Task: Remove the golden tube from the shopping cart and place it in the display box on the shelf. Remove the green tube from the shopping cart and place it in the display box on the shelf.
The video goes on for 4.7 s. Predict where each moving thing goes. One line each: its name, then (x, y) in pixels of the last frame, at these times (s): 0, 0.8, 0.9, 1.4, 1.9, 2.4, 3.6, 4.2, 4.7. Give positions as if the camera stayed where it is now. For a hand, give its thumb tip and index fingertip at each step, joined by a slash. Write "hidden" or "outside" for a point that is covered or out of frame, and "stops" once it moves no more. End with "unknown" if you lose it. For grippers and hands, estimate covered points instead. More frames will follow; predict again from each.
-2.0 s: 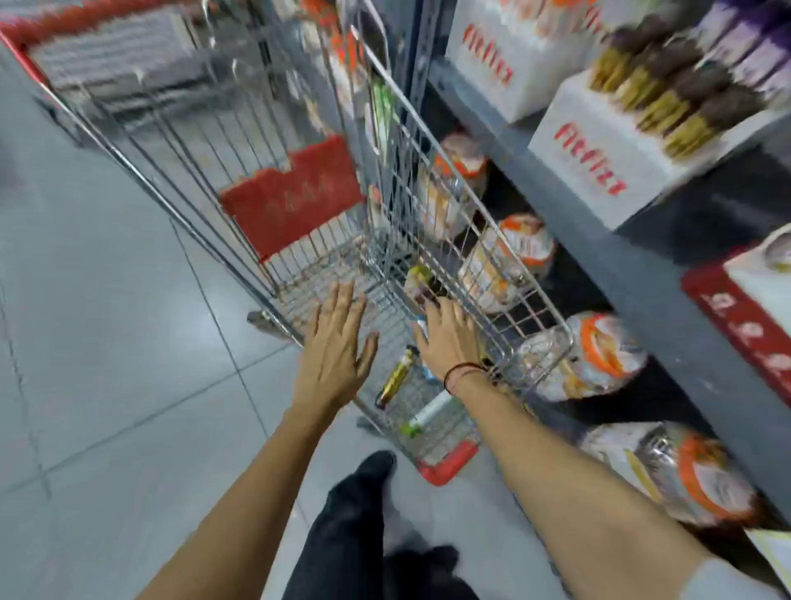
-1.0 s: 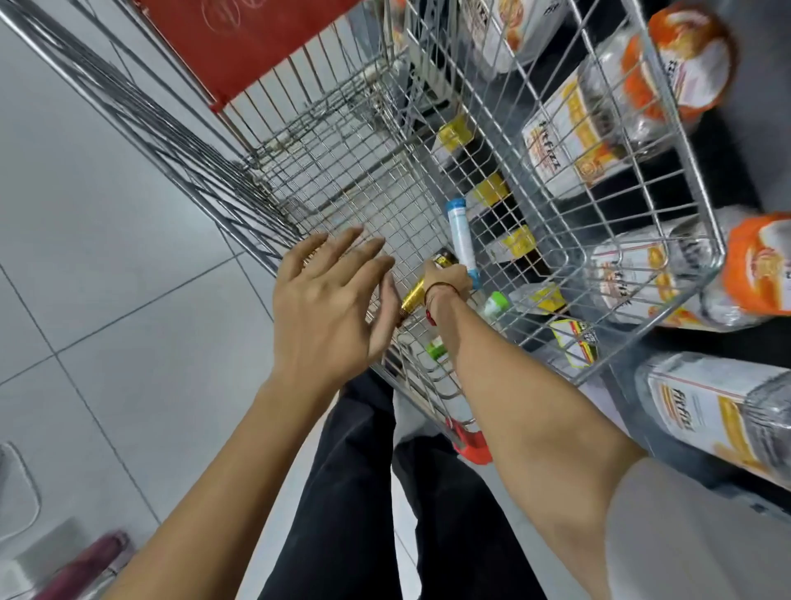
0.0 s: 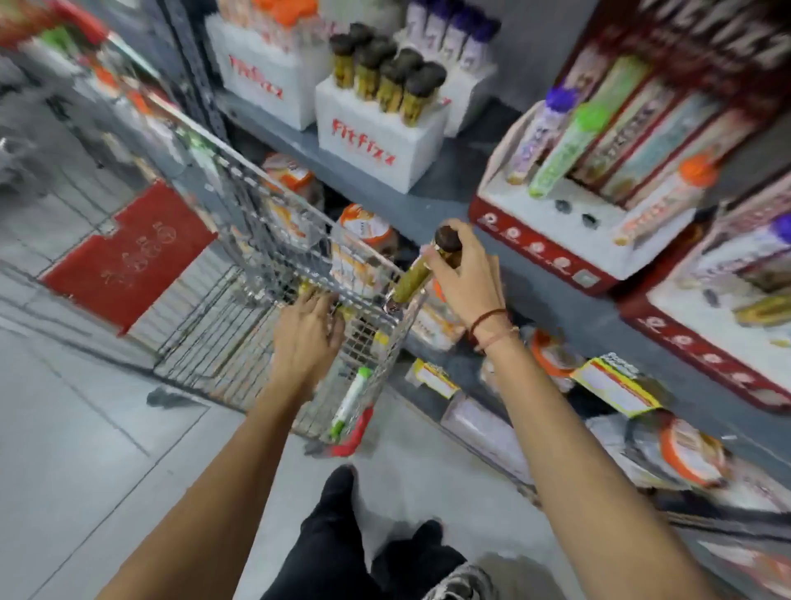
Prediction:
golden tube with dark cap: (421, 268) (771, 298) (777, 298) (742, 271) (726, 239) (648, 163) (601, 169) (590, 174) (582, 178)
left hand: (338, 310)/(334, 296) (543, 317)/(549, 292) (543, 318)/(550, 293) (537, 317)/(555, 291) (534, 315)/(552, 288) (512, 291)/(515, 261) (443, 278)/(444, 250) (350, 308)/(344, 283) (253, 346)/(248, 326)
right hand: (427, 246)/(440, 231) outside outside (768, 251)/(778, 216) (758, 224)/(752, 173) (689, 150)/(683, 103) (625, 141)/(647, 120) (577, 145)/(598, 128) (327, 306)/(330, 300)

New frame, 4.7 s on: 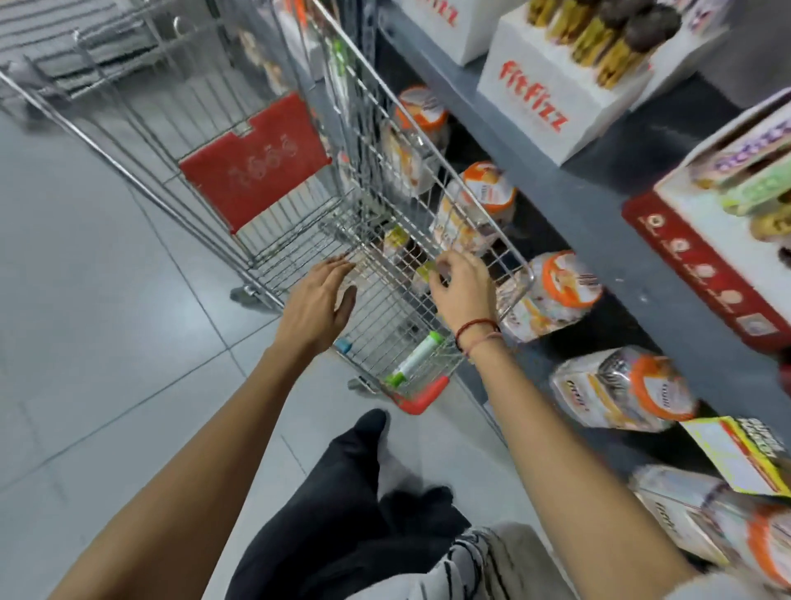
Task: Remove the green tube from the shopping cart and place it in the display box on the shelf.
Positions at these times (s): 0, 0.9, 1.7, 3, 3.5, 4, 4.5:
green tube with green cap: (415, 359) (411, 366) (405, 335) outside outside outside outside
left hand: (353, 287)/(353, 265) (346, 287)/(342, 277) (344, 293)/(340, 281) (714, 392)/(732, 363) (707, 388)/(736, 360) (722, 399)/(735, 361) (717, 398)/(740, 363)
right hand: (434, 268)/(437, 262) (425, 332)/(433, 332) (409, 315)/(425, 313) outside outside outside outside

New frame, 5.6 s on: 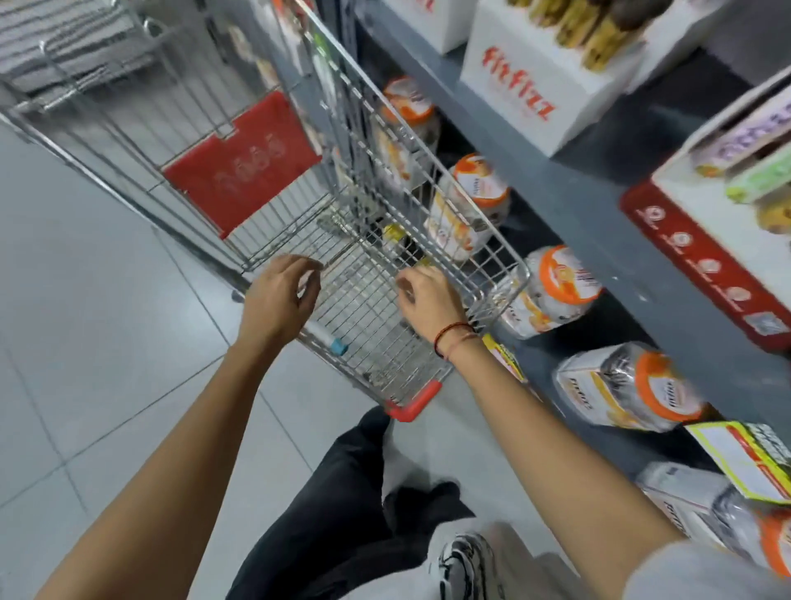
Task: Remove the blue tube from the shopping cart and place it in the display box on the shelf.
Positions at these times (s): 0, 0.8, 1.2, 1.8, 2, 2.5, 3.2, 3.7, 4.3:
blue and white tube with blue cap: (321, 335) (331, 340) (334, 342) (379, 310) (438, 300) outside outside outside outside
left hand: (314, 275)/(318, 270) (302, 274)/(304, 275) (303, 280)/(304, 281) (322, 290)/(322, 284) (384, 294)/(387, 281) (621, 295)/(638, 284) (646, 341)/(684, 298) (637, 336)/(687, 298) (635, 335)/(686, 296)
right hand: (403, 287)/(398, 283) (317, 326)/(318, 321) (326, 342)/(327, 322) (377, 309)/(385, 262) (438, 293)/(450, 247) outside outside outside outside

